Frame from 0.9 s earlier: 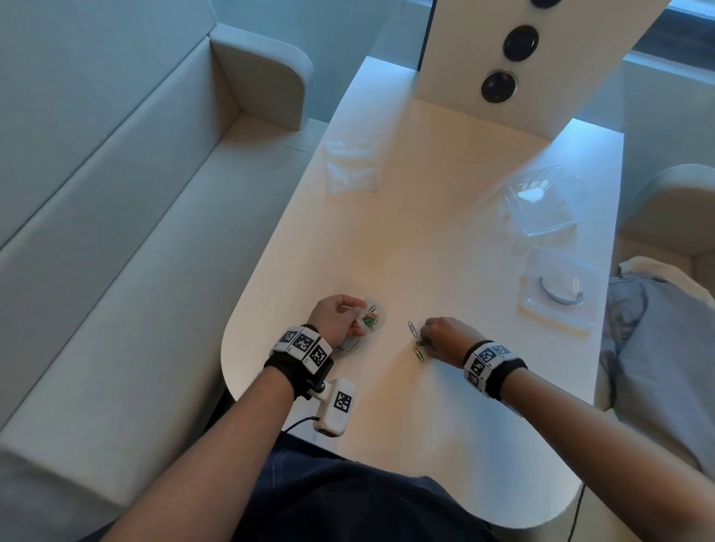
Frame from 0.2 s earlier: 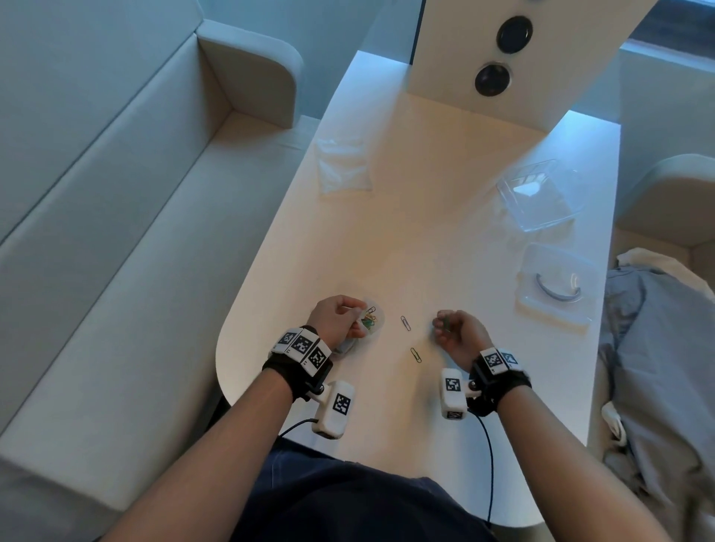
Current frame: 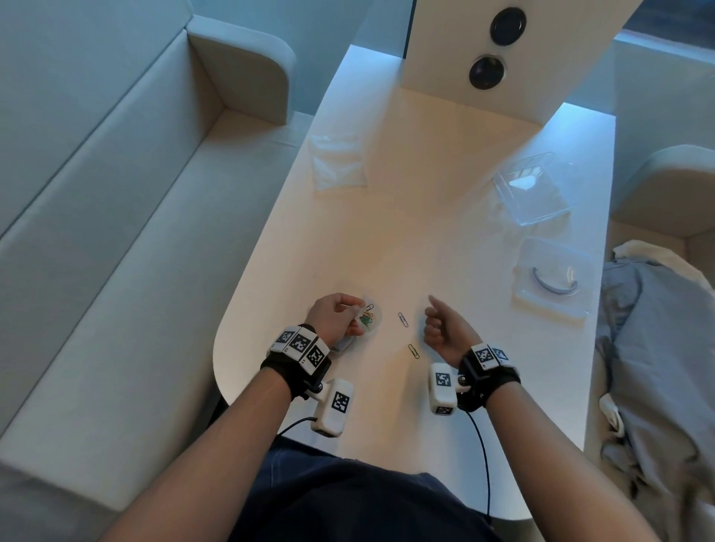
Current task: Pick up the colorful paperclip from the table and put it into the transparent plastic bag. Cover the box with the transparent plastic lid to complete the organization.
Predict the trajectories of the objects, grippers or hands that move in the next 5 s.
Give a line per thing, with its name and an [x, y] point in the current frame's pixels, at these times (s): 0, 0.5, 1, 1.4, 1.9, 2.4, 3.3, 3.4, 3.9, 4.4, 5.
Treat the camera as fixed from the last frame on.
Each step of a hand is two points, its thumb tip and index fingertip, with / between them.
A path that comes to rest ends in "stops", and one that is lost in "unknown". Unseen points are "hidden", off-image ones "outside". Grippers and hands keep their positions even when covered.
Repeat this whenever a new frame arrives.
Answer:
clear bag of colorful paperclips: [359, 323] [357, 321] [364, 327] [367, 332] [367, 333] [368, 332] [364, 342] [367, 334] [368, 320] [361, 309] [354, 280]
left hand: [355, 307]/[362, 307] [351, 307]/[359, 306] [356, 315]/[363, 315] [358, 321]/[365, 321] [357, 322]/[363, 322] [359, 322]/[366, 323] [371, 307]/[377, 305] [370, 303]/[374, 300] [370, 288]/[370, 283] [380, 273]/[378, 275] [329, 220]/[334, 202]
right hand: [429, 300]/[426, 315] [397, 320]/[400, 324] [427, 322]/[432, 326] [423, 330]/[422, 336] [419, 347]/[424, 352] [412, 347]/[413, 354] [387, 303]/[381, 296] [403, 302]/[396, 291] [388, 308]/[390, 304] [380, 279]/[385, 288] [454, 226]/[456, 216]

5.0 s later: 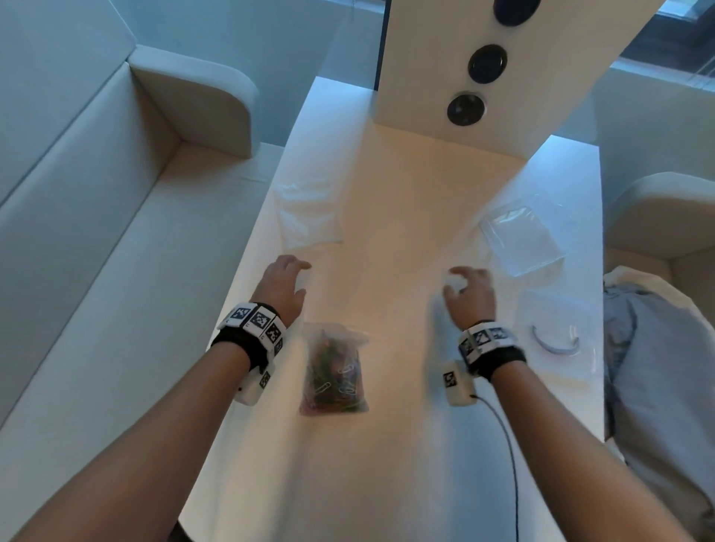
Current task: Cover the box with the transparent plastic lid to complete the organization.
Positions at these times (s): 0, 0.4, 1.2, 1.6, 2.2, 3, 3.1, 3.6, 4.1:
empty clear zip bags: [307, 215] [308, 221] [445, 335] [456, 380] [457, 374] [452, 376] [452, 376] hidden hidden
clear plastic box: [523, 237] [515, 234] [447, 350] [453, 361] [455, 370] [449, 373] stops
clear lid with gray handle: [555, 335] [555, 335] [555, 335] [555, 335] [555, 335] [561, 316] [522, 326] [452, 367] [453, 372]
left hand: [302, 291]/[307, 268] [308, 264]/[310, 241] [440, 347]/[435, 348] [462, 403]/[449, 386] [435, 357]/[437, 351] [409, 353]/[405, 328] [409, 351]/[403, 333] [416, 382]/[411, 350] [415, 382]/[407, 361]
right hand: [444, 288]/[446, 275] [512, 274]/[505, 268] [457, 383]/[477, 376] [475, 395]/[469, 394] [503, 371]/[506, 364] [597, 342]/[615, 334] [558, 349]/[578, 333] [487, 380]/[502, 368] [499, 386]/[506, 373]

